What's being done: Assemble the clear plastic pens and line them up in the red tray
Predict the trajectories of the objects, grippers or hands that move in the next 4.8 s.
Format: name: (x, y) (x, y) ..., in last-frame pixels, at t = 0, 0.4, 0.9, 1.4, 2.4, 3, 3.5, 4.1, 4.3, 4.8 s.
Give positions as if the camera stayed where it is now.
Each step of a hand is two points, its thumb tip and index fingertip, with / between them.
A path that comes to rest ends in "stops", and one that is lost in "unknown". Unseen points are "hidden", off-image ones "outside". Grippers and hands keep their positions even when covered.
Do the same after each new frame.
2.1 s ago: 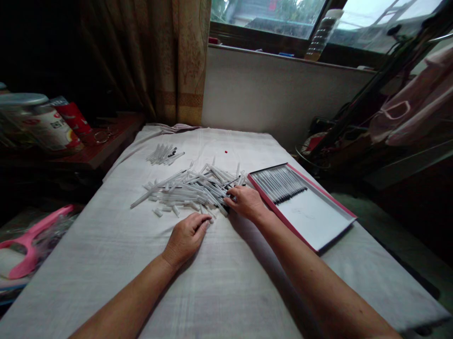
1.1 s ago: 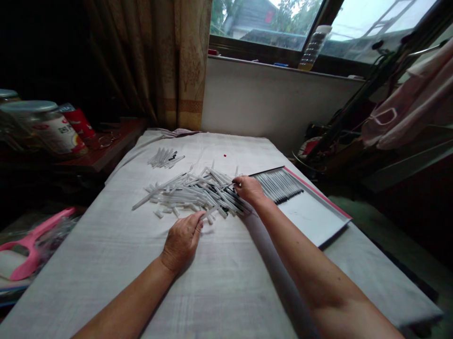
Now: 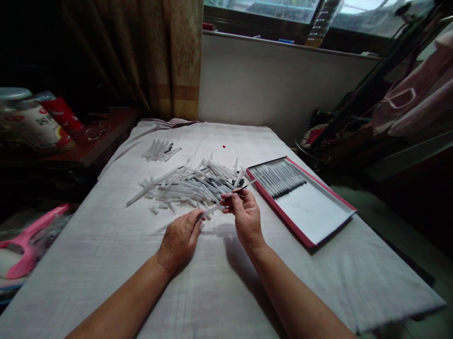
clear plastic pen barrel: (207, 212) (207, 213) (195, 211) (204, 211) (209, 218) stops
thin black ink refill: (242, 187) (229, 197) hidden hidden hidden hidden hidden hidden hidden hidden
small black pen end plug: hidden hidden hidden (240, 194) (226, 211) (227, 214) stops
right hand: (233, 192)/(235, 193) (220, 201)/(219, 201) (250, 187)/(246, 186) (238, 196)/(236, 195) (228, 213)/(221, 211) (228, 217)/(224, 214) (229, 218)/(226, 215) (228, 218)/(225, 213) (228, 216)/(226, 218) (228, 217)/(226, 218)

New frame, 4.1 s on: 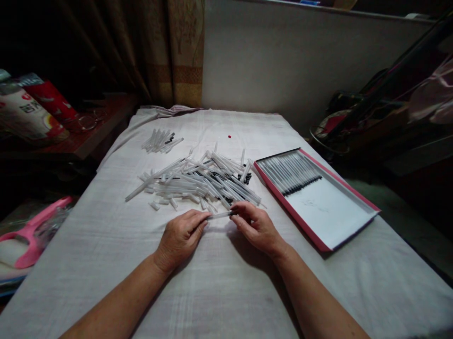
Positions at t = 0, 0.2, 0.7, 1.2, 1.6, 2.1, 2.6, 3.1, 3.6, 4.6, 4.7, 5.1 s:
clear plastic pen barrel: (212, 217) (213, 217) (212, 216) (218, 200) (185, 213) (193, 211) (206, 219) (212, 222) (212, 225) (292, 156) (299, 160) (293, 169)
small black pen end plug: (231, 214) (231, 214) (230, 214) (236, 204) (194, 234) hidden hidden hidden hidden hidden (301, 181) hidden
clear plastic pen cap: hidden hidden hidden hidden (211, 212) (216, 211) (231, 209) (222, 219) (218, 224) (299, 137) (298, 143) hidden
left hand: (206, 223)/(212, 216) (206, 223)/(213, 216) (206, 223)/(213, 216) (207, 224)/(211, 216) (183, 200)/(188, 206) (199, 212)/(202, 206) (206, 225)/(212, 214) (208, 230)/(215, 220) (209, 232)/(216, 224) (205, 222)/(210, 214) (204, 219)/(209, 213) (203, 217)/(207, 212)
right hand: (232, 217)/(230, 211) (233, 215)/(231, 216) (233, 216)/(230, 217) (237, 205)/(236, 209) (215, 222)/(213, 216) (220, 212)/(218, 212) (235, 207)/(231, 209) (225, 217)/(223, 218) (221, 221)/(220, 222) (284, 157)/(278, 157) (295, 156)/(292, 157) (288, 166)/(288, 166)

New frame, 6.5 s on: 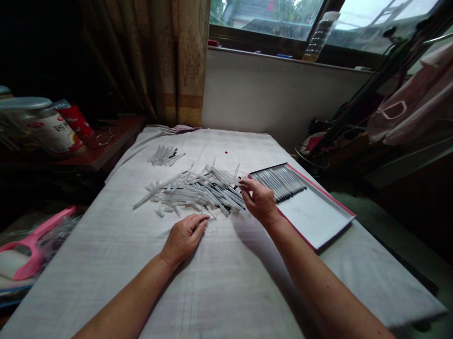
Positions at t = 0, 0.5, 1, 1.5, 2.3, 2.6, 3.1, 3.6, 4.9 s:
clear plastic pen barrel: hidden (192, 213) (187, 229) (189, 225) (199, 220) (200, 221) (202, 220) (194, 214) (191, 223)
thin black ink refill: hidden hidden hidden (228, 187) (236, 194) (244, 192) (231, 195) (204, 197) hidden
clear plastic pen barrel: hidden hidden hidden hidden (261, 298) (261, 298) (261, 298) (261, 298) (234, 223)
left hand: (205, 223)/(209, 218) (192, 209)/(195, 211) (191, 208)/(194, 213) (195, 210)/(197, 215) (205, 222)/(206, 218) (205, 222)/(206, 217) (205, 223)/(208, 218) (198, 214)/(200, 210) (196, 210)/(195, 210)
right hand: (241, 188)/(237, 183) (211, 227)/(208, 226) (224, 186)/(224, 188) (225, 188)/(223, 188) (234, 193)/(234, 182) (231, 193)/(227, 192) (216, 201)/(212, 211) (215, 179)/(205, 180) (244, 114)/(230, 127)

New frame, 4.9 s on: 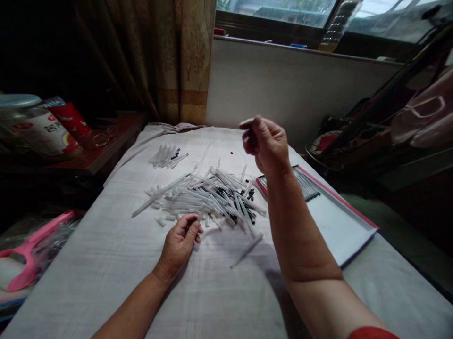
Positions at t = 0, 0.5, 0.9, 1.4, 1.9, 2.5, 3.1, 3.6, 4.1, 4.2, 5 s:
clear plastic pen barrel: (194, 235) (201, 232) (202, 230) (202, 230) (212, 233) (212, 235) (215, 236) stops
clear plastic pen barrel: (247, 250) (240, 258) (233, 232) (240, 231) (240, 231) (240, 231) hidden hidden hidden hidden hidden
small black pen end plug: hidden hidden hidden hidden (255, 214) (248, 216) (233, 231) (231, 232) stops
left hand: (200, 222)/(199, 220) (206, 228)/(203, 223) (207, 229)/(205, 223) (206, 231)/(205, 222) (211, 239)/(214, 229) (211, 240)/(215, 232) (212, 244)/(217, 235) stops
right hand: (260, 115)/(241, 128) (242, 217)/(240, 222) (247, 233)/(242, 237) (256, 209)/(251, 207) (257, 217)/(251, 211) (250, 220)/(246, 216) (233, 235)/(232, 229) (231, 236)/(230, 231) (230, 235)/(229, 231) (230, 235)/(228, 232) (231, 238)/(228, 238)

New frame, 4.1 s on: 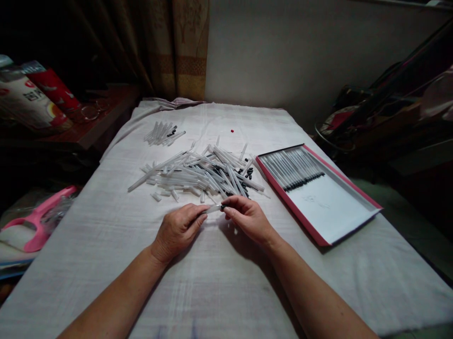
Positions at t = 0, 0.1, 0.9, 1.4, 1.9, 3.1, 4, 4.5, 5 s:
clear plastic pen barrel: (207, 211) (207, 211) (209, 211) (210, 210) (210, 209) (181, 203) (179, 199) (202, 211) (205, 215)
clear plastic pen cap: hidden hidden hidden hidden hidden hidden (210, 197) (225, 207) (219, 211)
left hand: (204, 217)/(210, 209) (204, 217)/(210, 210) (205, 218)/(211, 211) (204, 218)/(211, 212) (205, 218)/(210, 212) (189, 202)/(188, 197) (186, 203)/(189, 192) (202, 219)/(205, 209) (203, 222)/(210, 214)
right hand: (222, 209)/(222, 206) (222, 210)/(220, 207) (223, 212)/(221, 212) (223, 212)/(223, 215) (224, 213)/(223, 217) (214, 202)/(216, 221) (213, 202)/(214, 206) (229, 208)/(228, 205) (224, 214)/(222, 210)

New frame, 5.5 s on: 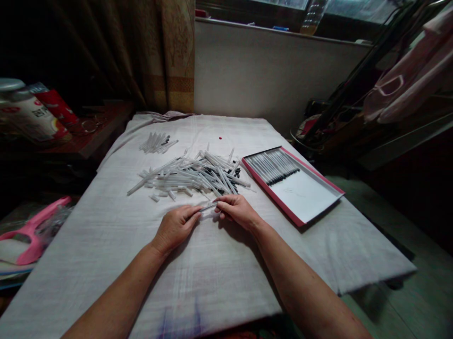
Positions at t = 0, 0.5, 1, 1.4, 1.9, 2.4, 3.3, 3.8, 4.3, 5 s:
clear plastic pen barrel: (200, 209) (201, 203) (288, 152) (276, 159) (276, 158) hidden hidden hidden hidden hidden
clear plastic pen cap: (210, 205) (208, 199) (282, 146) hidden hidden hidden hidden hidden hidden hidden
clear plastic pen barrel: hidden hidden hidden hidden hidden hidden (202, 203) (198, 203) (198, 201) (195, 197)
thin black ink refill: hidden hidden hidden hidden hidden hidden hidden hidden (243, 184) (233, 181)
left hand: (200, 215)/(205, 210) (204, 207)/(207, 205) (199, 208)/(202, 205) (198, 205)/(200, 202) (199, 204)/(201, 203) (198, 203)/(200, 201) (198, 209)/(200, 204) (192, 207)/(196, 200) (192, 207)/(196, 199) (186, 203)/(192, 194)
right hand: (213, 205)/(211, 204) (203, 199)/(205, 200) (284, 149)/(282, 148) (272, 157)/(271, 156) (273, 155)/(271, 155) (229, 173)/(227, 175) (210, 201)/(205, 200) (248, 187)/(248, 188) (248, 186)/(249, 187) (251, 170)/(250, 174)

